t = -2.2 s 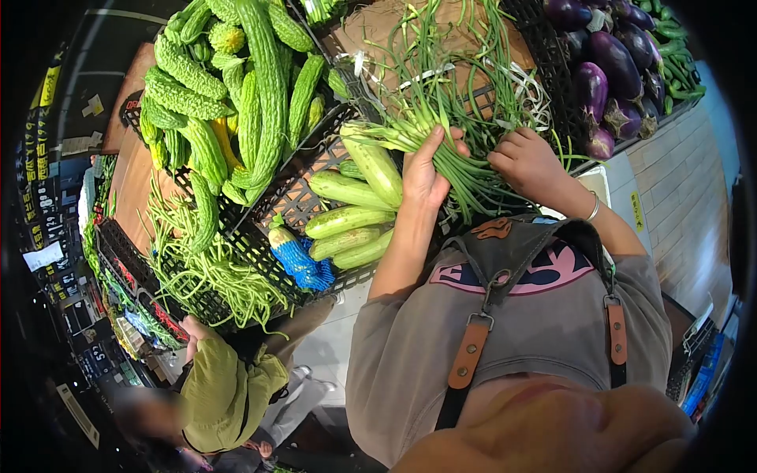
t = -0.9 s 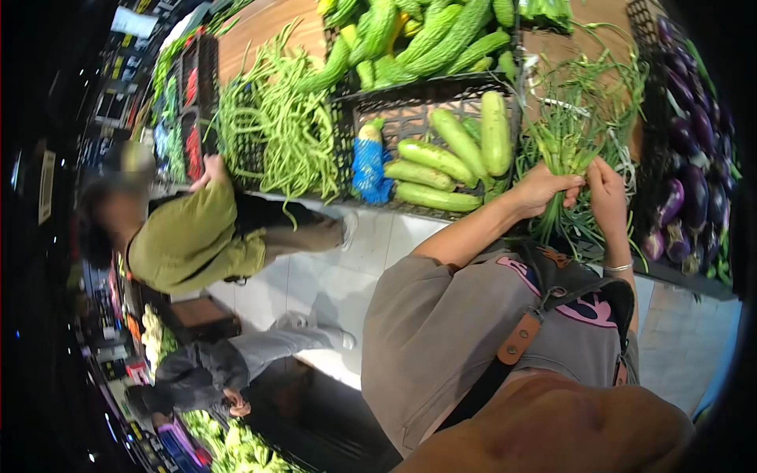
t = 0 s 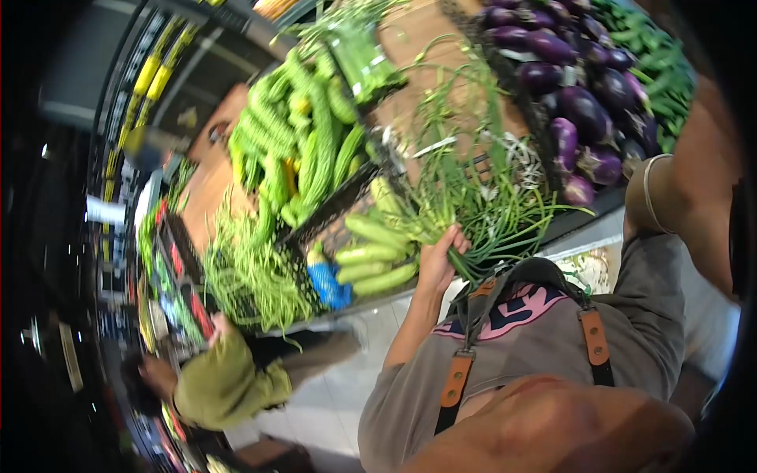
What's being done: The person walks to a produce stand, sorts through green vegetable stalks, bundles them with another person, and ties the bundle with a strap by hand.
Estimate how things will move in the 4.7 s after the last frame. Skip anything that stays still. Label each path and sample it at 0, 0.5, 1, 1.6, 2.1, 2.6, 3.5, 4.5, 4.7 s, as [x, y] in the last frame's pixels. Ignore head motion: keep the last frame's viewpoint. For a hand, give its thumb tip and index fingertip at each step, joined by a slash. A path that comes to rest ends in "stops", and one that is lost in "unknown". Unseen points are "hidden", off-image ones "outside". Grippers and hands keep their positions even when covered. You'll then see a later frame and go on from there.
bunch of green garlic scapes: [447, 239] [486, 206] [479, 199] [483, 195] [484, 200] [489, 184] [475, 193] [489, 197] [501, 191]
left hand: [451, 227]/[459, 228] [495, 195]/[498, 200] [487, 189]/[491, 193] [495, 184]/[499, 187] [492, 189]/[495, 192] [502, 171]/[508, 172] [494, 195]/[496, 199] [504, 194]/[511, 197] [511, 195]/[516, 197]

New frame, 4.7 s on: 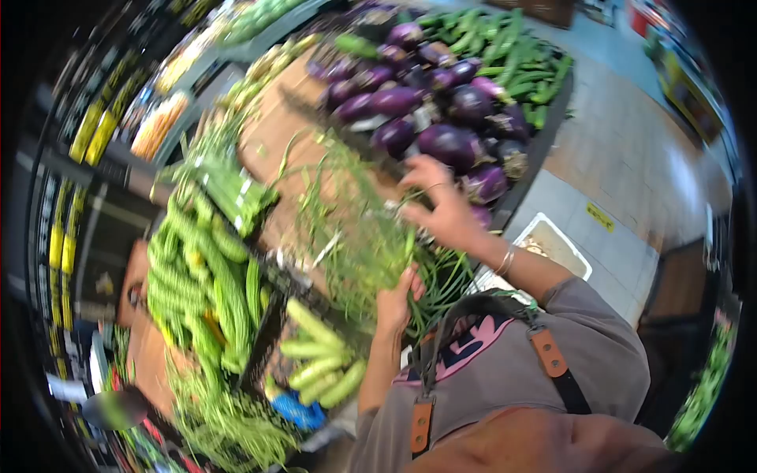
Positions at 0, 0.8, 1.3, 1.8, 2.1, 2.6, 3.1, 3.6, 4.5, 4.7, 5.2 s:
bunch of green garlic scapes: [397, 270] [413, 277] [415, 279] [421, 280] [368, 284] [398, 268] [393, 280] [413, 281] [424, 285] [428, 283] [444, 265]
left hand: [408, 269]/[415, 267] [424, 273]/[427, 274] [431, 281]/[429, 279] [433, 279]/[437, 282] [367, 274]/[373, 274] [411, 270]/[410, 267] [410, 279]/[418, 273] [431, 285]/[430, 281] [442, 298]/[442, 279] [444, 290]/[439, 280] [458, 277]/[449, 270]
right hand: [409, 211]/[407, 182] [420, 159]/[427, 140] [414, 274]/[404, 260] [396, 190]/[394, 181] [407, 212]/[408, 199] [395, 270]/[395, 273] [384, 275]/[354, 245] [360, 258]/[356, 262] [359, 250]/[387, 276] [375, 244]/[403, 272] [401, 220]/[426, 246]

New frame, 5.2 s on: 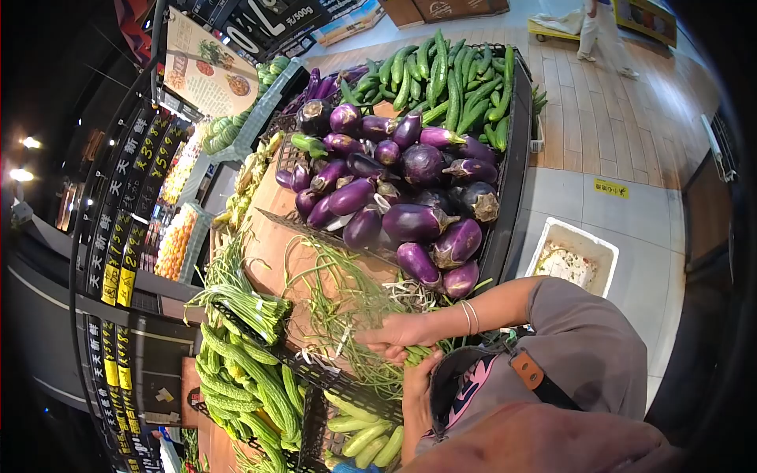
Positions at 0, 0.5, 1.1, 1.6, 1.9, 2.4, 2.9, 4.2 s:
bunch of green garlic scapes: [414, 352] [380, 372] outside outside outside [298, 469] [334, 403] [322, 412]
white tying strap: [307, 358] [307, 358] [307, 358] [307, 358] [303, 352] [276, 357] [349, 376] [352, 385]
left hand: [438, 353]/[431, 347] [389, 370]/[383, 360] outside outside outside [288, 460]/[288, 454] [326, 383]/[328, 372] [308, 399]/[306, 392]
right hand: [354, 338]/[386, 348] [310, 300]/[298, 312] [374, 299]/[372, 303] [323, 370]/[317, 361] [307, 349]/[304, 346] [261, 347]/[270, 358] [343, 364]/[347, 371] [384, 385]/[373, 367]

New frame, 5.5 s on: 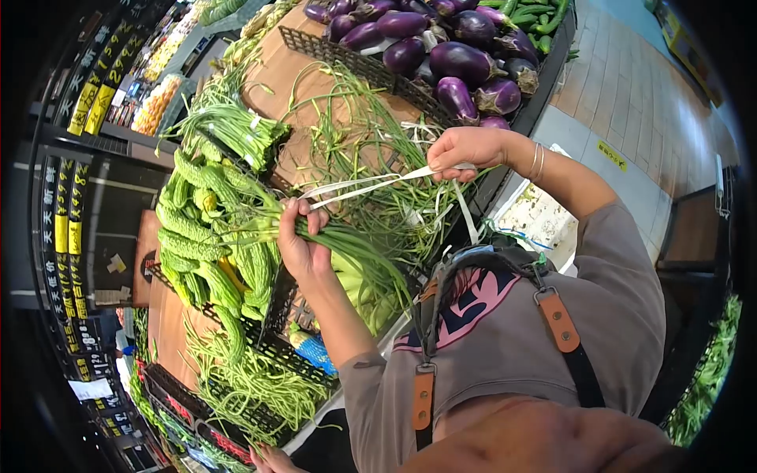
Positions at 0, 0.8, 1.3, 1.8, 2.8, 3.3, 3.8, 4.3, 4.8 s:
bunch of green garlic scapes: [313, 231] [337, 210] [353, 211] [375, 189] [410, 192] [360, 195] [403, 228] [343, 207] [376, 172]
white tying strap: [384, 180] [435, 84] [391, 152] [407, 192] [433, 177] [390, 174] [402, 187] [361, 193] [373, 162]
left hand: [291, 203]/[290, 205] [344, 183]/[354, 179] [374, 182]/[373, 175] [393, 179]/[394, 175] [419, 196]/[413, 201] [378, 184]/[377, 192] [444, 208]/[437, 204] [372, 186]/[367, 174] [388, 160]/[371, 156]
right hand: [434, 170]/[439, 180] [477, 83]/[488, 96] [407, 145]/[411, 141] [385, 200]/[394, 169] [376, 180]/[412, 165] [409, 176]/[418, 174] [441, 193]/[443, 185] [393, 196]/[403, 187] [403, 178]/[411, 172]

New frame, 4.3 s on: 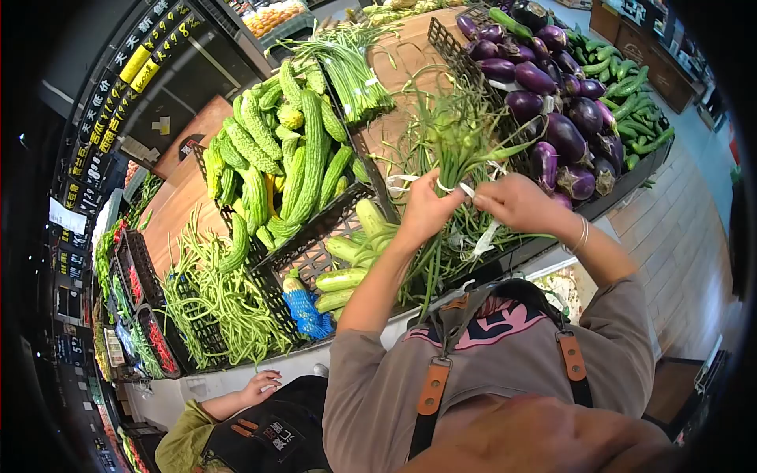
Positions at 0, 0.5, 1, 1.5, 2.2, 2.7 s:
bunch of green garlic scapes: [445, 189] [471, 181] [462, 185] [479, 140] [481, 186] [543, 275]
white tying strap: [455, 189] [470, 173] [472, 176] [508, 119] hidden hidden
left hand: [464, 190]/[462, 179] [476, 179]/[466, 168] [480, 180]/[470, 168] [494, 123]/[488, 139] [481, 176]/[455, 147] [515, 418]/[520, 413]
right hand: [478, 206]/[486, 205] [487, 199]/[496, 198] [505, 191]/[503, 197] [539, 226]/[536, 227] [493, 417]/[492, 417] outside

